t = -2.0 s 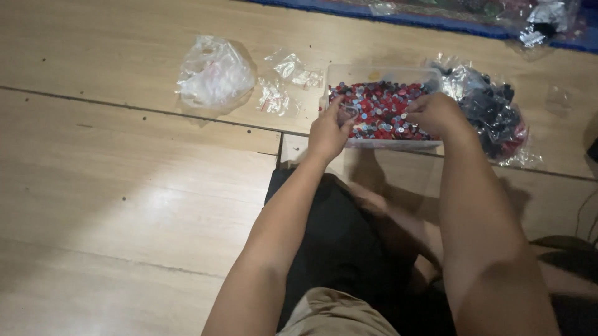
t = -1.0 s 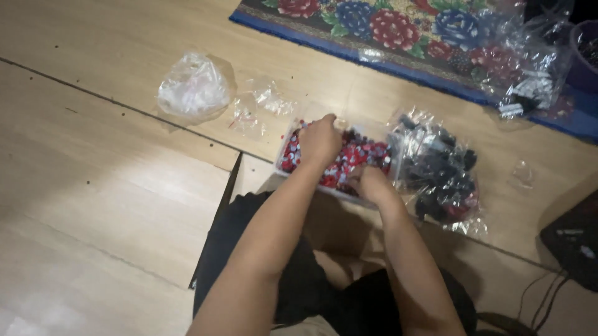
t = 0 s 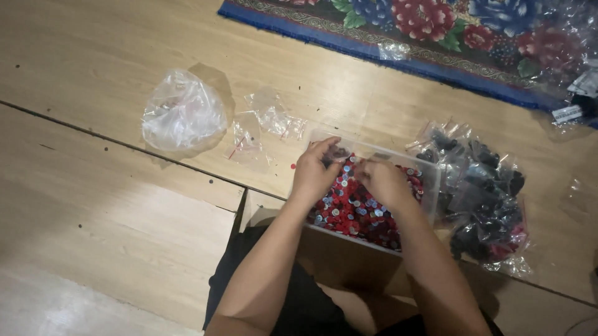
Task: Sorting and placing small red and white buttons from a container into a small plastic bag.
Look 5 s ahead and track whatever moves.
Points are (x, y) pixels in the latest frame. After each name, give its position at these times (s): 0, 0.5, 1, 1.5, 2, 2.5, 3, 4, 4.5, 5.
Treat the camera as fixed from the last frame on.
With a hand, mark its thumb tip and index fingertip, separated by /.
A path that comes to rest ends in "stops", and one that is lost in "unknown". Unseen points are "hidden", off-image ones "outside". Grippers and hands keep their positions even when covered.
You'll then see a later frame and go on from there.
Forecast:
small clear zip bag with buttons: (337, 155) (344, 161) (341, 159) (339, 159) (343, 161) (357, 173) (379, 201) (452, 188) hidden hidden
small clear zip bag with red seal: (247, 138) (247, 138) (247, 138) (247, 138) (247, 138) (247, 138) (247, 138) (247, 138) (258, 125) (318, 151)
left hand: (342, 167)/(341, 142) (341, 176)/(344, 153) (339, 173)/(341, 151) (338, 173)/(338, 149) (340, 175)/(341, 151) (363, 190)/(360, 165) (376, 199)/(379, 192) (277, 151)/(256, 130) (263, 131)/(265, 131) (321, 142)/(329, 145)
right hand: (360, 179)/(355, 176) (365, 158)/(362, 158) (360, 169)/(363, 171) (360, 158)/(357, 152) (365, 165)/(363, 164) (361, 187)/(364, 175) (389, 201)/(392, 191) (474, 191)/(472, 190) (405, 189)/(409, 179) (379, 196)/(381, 185)

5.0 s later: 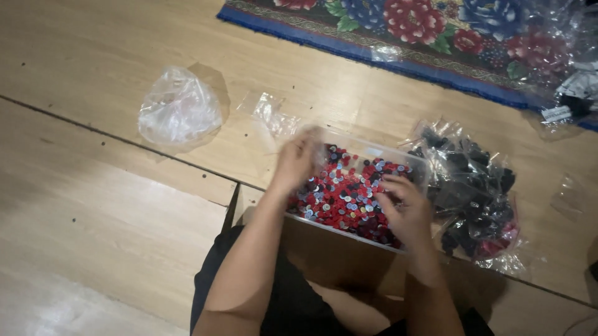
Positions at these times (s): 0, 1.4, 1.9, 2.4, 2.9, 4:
small clear zip bag with red seal: (315, 149) (368, 188) (365, 193) (367, 183) (359, 192) (358, 197)
left hand: (319, 140)/(327, 144) (372, 205)/(375, 172) (361, 198)/(360, 195) (355, 191)/(355, 187) (359, 209)/(368, 179) (363, 217)/(367, 189)
right hand: (376, 196)/(378, 185) (380, 195)/(385, 181) (368, 202)/(369, 198) (373, 200)/(374, 198) (372, 204)/(365, 204) (396, 205)/(392, 200)

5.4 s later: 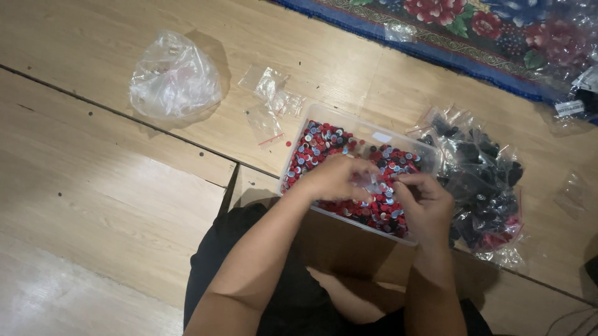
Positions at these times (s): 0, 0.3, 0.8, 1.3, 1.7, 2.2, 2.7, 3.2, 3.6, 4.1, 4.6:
small clear zip bag with red seal: (370, 184) (378, 191) (350, 146) (359, 157) (367, 166) (363, 165) (364, 170) (362, 165) (363, 159) (352, 155) (343, 153)
left hand: (369, 202)/(375, 175) (376, 214)/(385, 185) (353, 158)/(353, 133) (357, 177)/(362, 149) (365, 185)/(370, 156) (363, 182)/(362, 155) (365, 190)/(364, 162) (363, 181)/(360, 156) (367, 177)/(363, 151) (358, 169)/(351, 146) (348, 166)/(341, 140)
right hand: (397, 186)/(398, 182) (392, 193)/(399, 194) (357, 187)/(353, 181) (386, 177)/(386, 170) (397, 163)/(396, 153) (412, 146)/(404, 140) (413, 165)/(423, 139) (406, 169)/(402, 158) (399, 149)/(395, 135) (386, 148)/(388, 138) (376, 151)/(377, 149)

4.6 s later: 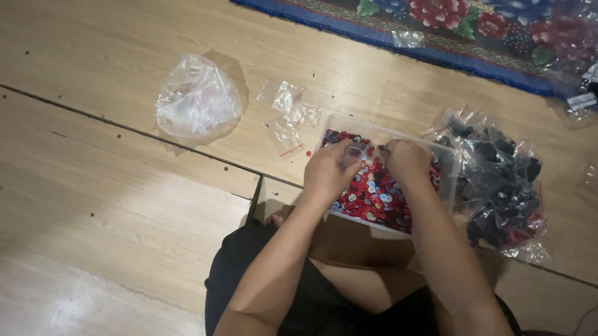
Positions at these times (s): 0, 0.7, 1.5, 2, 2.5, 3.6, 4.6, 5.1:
small clear zip bag with red seal: (352, 156) (350, 162) (346, 155) (353, 166) (350, 164) (352, 164) (349, 158) (355, 171)
left hand: (358, 169)/(350, 143) (355, 175)/(347, 154) (352, 162)/(346, 145) (353, 179)/(352, 157) (353, 173)/(351, 154) (358, 179)/(353, 152) (350, 173)/(346, 149) (355, 187)/(355, 162)
right hand: (384, 153)/(386, 150) (379, 151)/(383, 154) (354, 193)/(348, 183) (382, 186)/(378, 176) (367, 168)/(364, 166) (405, 198)/(402, 188) (369, 192)/(366, 190) (377, 172)/(374, 165)

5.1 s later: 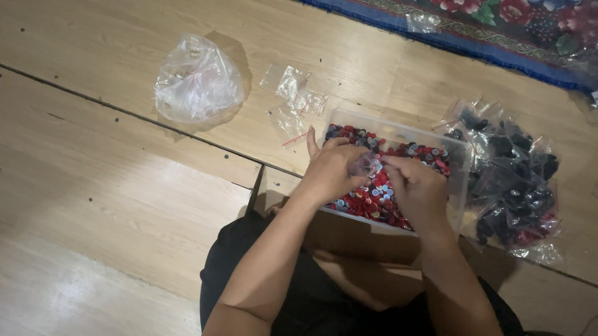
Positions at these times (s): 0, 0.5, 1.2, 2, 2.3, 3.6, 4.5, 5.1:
small clear zip bag with red seal: (364, 165) (357, 149) (379, 176) (371, 169) (373, 172) (384, 185) (371, 163) (383, 180)
left hand: (364, 182)/(365, 156) (360, 163)/(353, 139) (382, 191)/(379, 165) (375, 184)/(372, 158) (374, 189)/(373, 161) (387, 201)/(391, 172) (371, 180)/(370, 153) (387, 196)/(387, 166)
right hand: (388, 167)/(385, 160) (361, 174)/(362, 173) (416, 177)/(414, 172) (401, 187)/(401, 181) (407, 185)/(403, 178) (412, 181)/(404, 171) (396, 186)/(393, 183) (423, 177)/(416, 172)

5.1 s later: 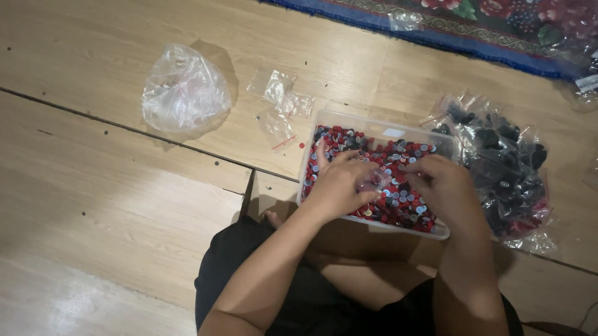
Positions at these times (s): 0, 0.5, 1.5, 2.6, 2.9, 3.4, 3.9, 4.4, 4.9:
small clear zip bag with red seal: (373, 182) (358, 165) (354, 162) (346, 156) (349, 158) (354, 162) stops
left hand: (377, 198)/(376, 168) (361, 180)/(358, 153) (355, 179)/(353, 151) (347, 171)/(344, 143) (350, 175)/(346, 148) (354, 180)/(351, 150) (354, 179)/(352, 149) (355, 179)/(350, 151) (359, 181)/(354, 149)
right hand: (412, 178)/(405, 172) (412, 182)/(405, 178) (378, 171)/(367, 163) (366, 182)/(354, 175) (380, 176)/(383, 182) (361, 186)/(362, 180) (377, 181)/(372, 179) (365, 183)/(362, 179) (367, 181)/(367, 175)

